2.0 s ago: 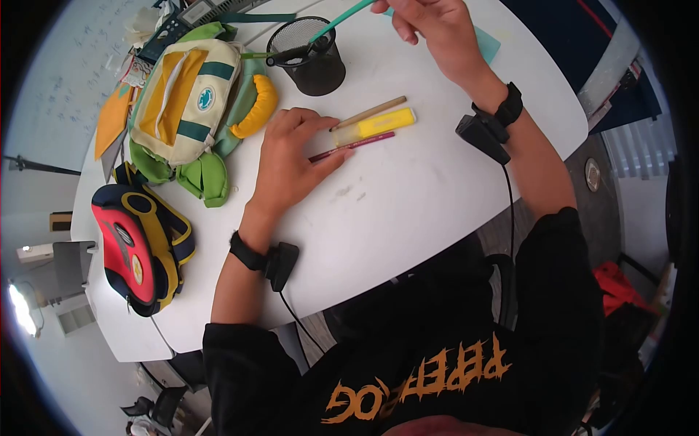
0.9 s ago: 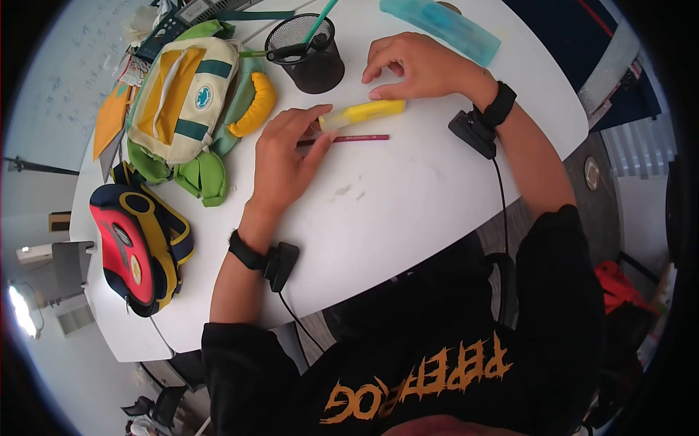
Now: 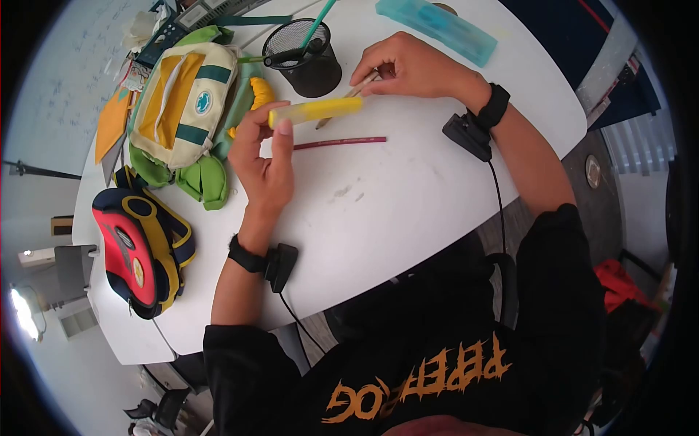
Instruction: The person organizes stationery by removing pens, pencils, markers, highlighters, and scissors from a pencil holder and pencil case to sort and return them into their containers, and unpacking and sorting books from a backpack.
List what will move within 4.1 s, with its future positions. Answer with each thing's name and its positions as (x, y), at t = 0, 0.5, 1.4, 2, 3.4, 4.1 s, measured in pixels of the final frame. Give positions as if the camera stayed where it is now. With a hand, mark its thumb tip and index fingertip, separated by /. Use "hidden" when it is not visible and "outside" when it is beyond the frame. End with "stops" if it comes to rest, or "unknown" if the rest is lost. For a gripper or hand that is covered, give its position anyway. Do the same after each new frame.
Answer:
yellow highlighter: (316, 111) (303, 116) (333, 99) (388, 34) (405, 13) (396, 6)
magenta pencil: (339, 142) (339, 142) (339, 142) (323, 98) (331, 33) (330, 34)
tan wooden pencil: (349, 96) (340, 5) hidden hidden hidden hidden
left hand: (290, 122)/(288, 108) (275, 119)/(271, 106) (308, 123)/(297, 105) (317, 127)/(312, 120) (307, 119)/(279, 93) (306, 122)/(288, 96)
right hand: (372, 95)/(361, 86) outside (354, 110)/(349, 93) (361, 73)/(350, 62) (358, 17)/(357, 4) outside/(409, 1)

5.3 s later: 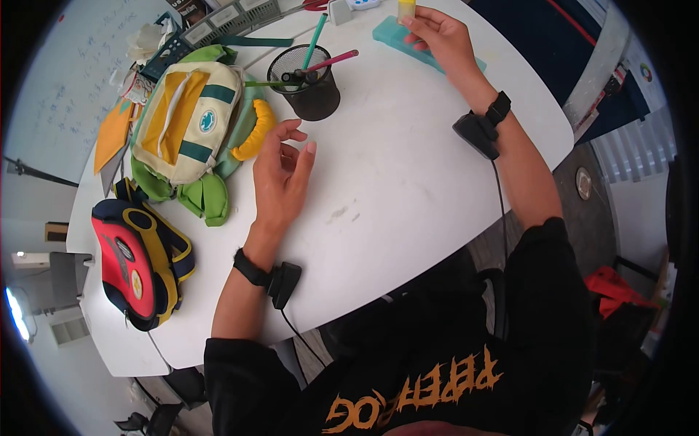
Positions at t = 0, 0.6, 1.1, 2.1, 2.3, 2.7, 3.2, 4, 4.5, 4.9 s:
left hand: (313, 147)/(298, 125) (313, 148)/(301, 128) (313, 146)/(304, 128) (315, 148)/(312, 144) (315, 148)/(313, 145) (315, 148)/(312, 147) stops
right hand: (405, 22)/(399, 18) (401, 26)/(395, 22) (407, 16)/(399, 20) (400, 23)/(393, 18) (397, 23)/(391, 23) (397, 22)/(392, 25) (394, 30)/(387, 29) (394, 30)/(387, 27) (397, 24)/(390, 26) (401, 25)/(395, 20)

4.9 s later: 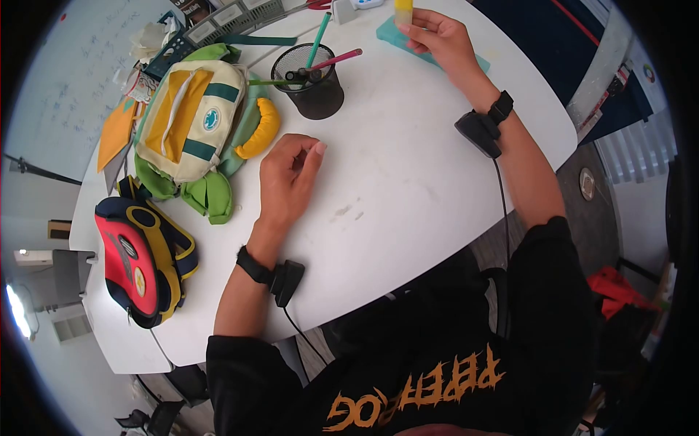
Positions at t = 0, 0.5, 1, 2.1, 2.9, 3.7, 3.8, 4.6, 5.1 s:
right hand: (404, 24)/(398, 19) (407, 25)/(403, 18) (404, 28)/(399, 19) (404, 24)/(398, 19) (403, 28)/(400, 18) (402, 29)/(397, 24) (398, 31)/(394, 25) (395, 36)/(392, 29) (403, 33)/(396, 26)

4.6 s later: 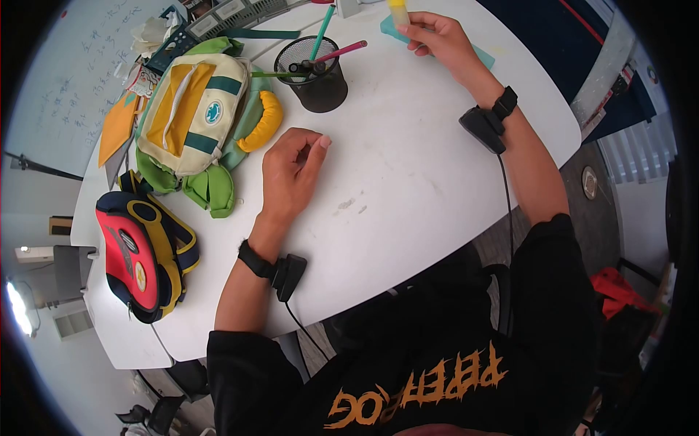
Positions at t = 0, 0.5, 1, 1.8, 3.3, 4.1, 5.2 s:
yellow highlighter: (398, 7) (397, 8) (402, 5) (402, 6) (325, 61) (316, 90) (308, 137)
teal pencil: (321, 33) (321, 33) (321, 33) (321, 33) (331, 48) (328, 91) (323, 134)
magenta pencil: (340, 52) (340, 52) (340, 52) (340, 52) (316, 90) (331, 107) (326, 137)
green pencil: (276, 74) (276, 74) (276, 74) (276, 74) (263, 72) (296, 98) hidden
black mesh pencil holder: (313, 75) (313, 75) (313, 75) (313, 75) (313, 84) (349, 71) (341, 72)
right hand: (400, 30)/(396, 23) (407, 27)/(401, 20) (405, 25)/(402, 22) (402, 23)/(398, 20) (329, 118)/(331, 61) (371, 85)/(346, 46) (372, 77)/(337, 62)

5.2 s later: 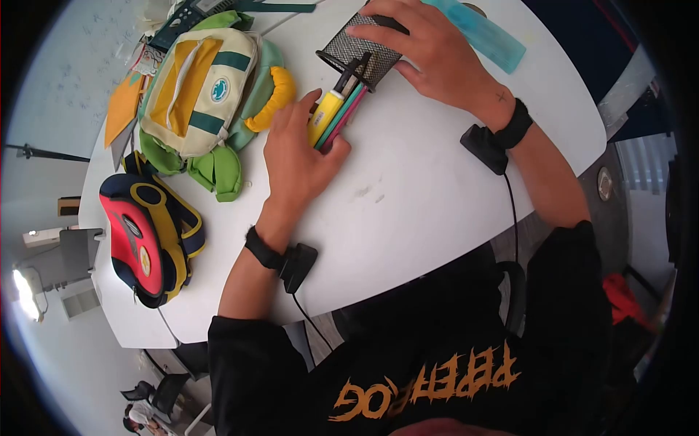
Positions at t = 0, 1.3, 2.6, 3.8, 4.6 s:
yellow highlighter: (323, 118) (308, 117) (314, 119) stops
magenta pencil: (344, 119) (329, 109) (328, 132) (331, 136) hidden
tan wooden pencil: hidden (330, 84) (346, 102) stops
green pencil: hidden (348, 95) (351, 109) (346, 112) (352, 110)
black mesh pencil holder: (364, 48) (377, 23) stops
black marker with white lettering: hidden (359, 80) (360, 108) stops
black pen with clip: (347, 74) (332, 75) (344, 92) stops
left hand: (337, 135)/(317, 93) (336, 125)/(315, 115) (353, 135)/(319, 112) (348, 135)/(321, 117) (346, 132)/(319, 121)
right hand: (398, 56)/(359, 36) (401, 31)/outside outside outside (432, 1)/outside

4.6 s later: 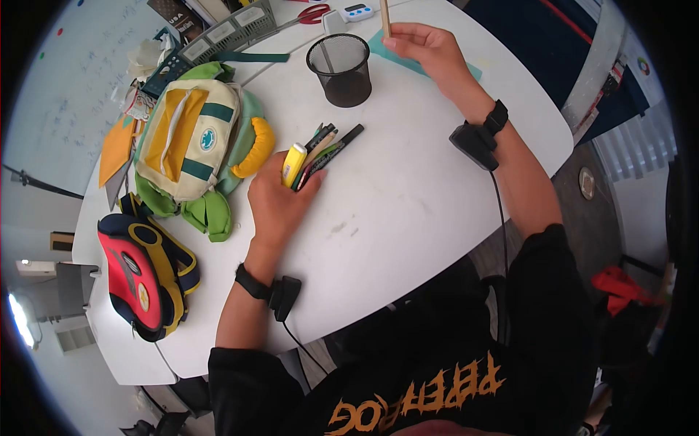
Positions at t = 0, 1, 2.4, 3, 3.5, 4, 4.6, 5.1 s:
yellow highlighter: (293, 165) (270, 166) (269, 169) (266, 165) (279, 163) (286, 164) (292, 159) (286, 153)
teal pencil: hidden hidden hidden (347, 183) (400, 193) (340, 191) (331, 170) (340, 146)
magenta pencil: hidden hidden hidden (310, 189) (310, 189) (310, 189) (320, 181) (311, 166)
tan wooden pencil: (319, 149) (292, 147) (285, 152) (270, 142) (302, 154) stops
green pencil: (325, 153) (310, 144) (325, 119) (358, 45) (348, 56) stops
black marker with white lettering: (332, 152) (328, 107) (351, 64) (351, 64) hidden hidden hidden hidden
black pen with clip: (317, 138) (290, 136) (284, 136) (281, 132) (303, 142) (302, 137) (305, 130) (309, 143)
tan wooden pen: (386, 19) (348, 68) (348, 68) (348, 68) (348, 68) (348, 68) (348, 68) hidden
left hand: (320, 174)/(297, 166) (305, 160)/(288, 154) (304, 161)/(291, 154) (291, 156)/(285, 150) (292, 166)/(278, 145) (292, 168)/(278, 142) (295, 167)/(286, 145) (279, 158)/(266, 140)
right hand: (388, 44)/(383, 31) (357, 80)/(366, 83) (340, 101)/(334, 95) (395, 27)/(392, 23) (412, 183)/(397, 171) (355, 174)/(354, 169) (355, 161)/(345, 154) (359, 131)/(350, 126)

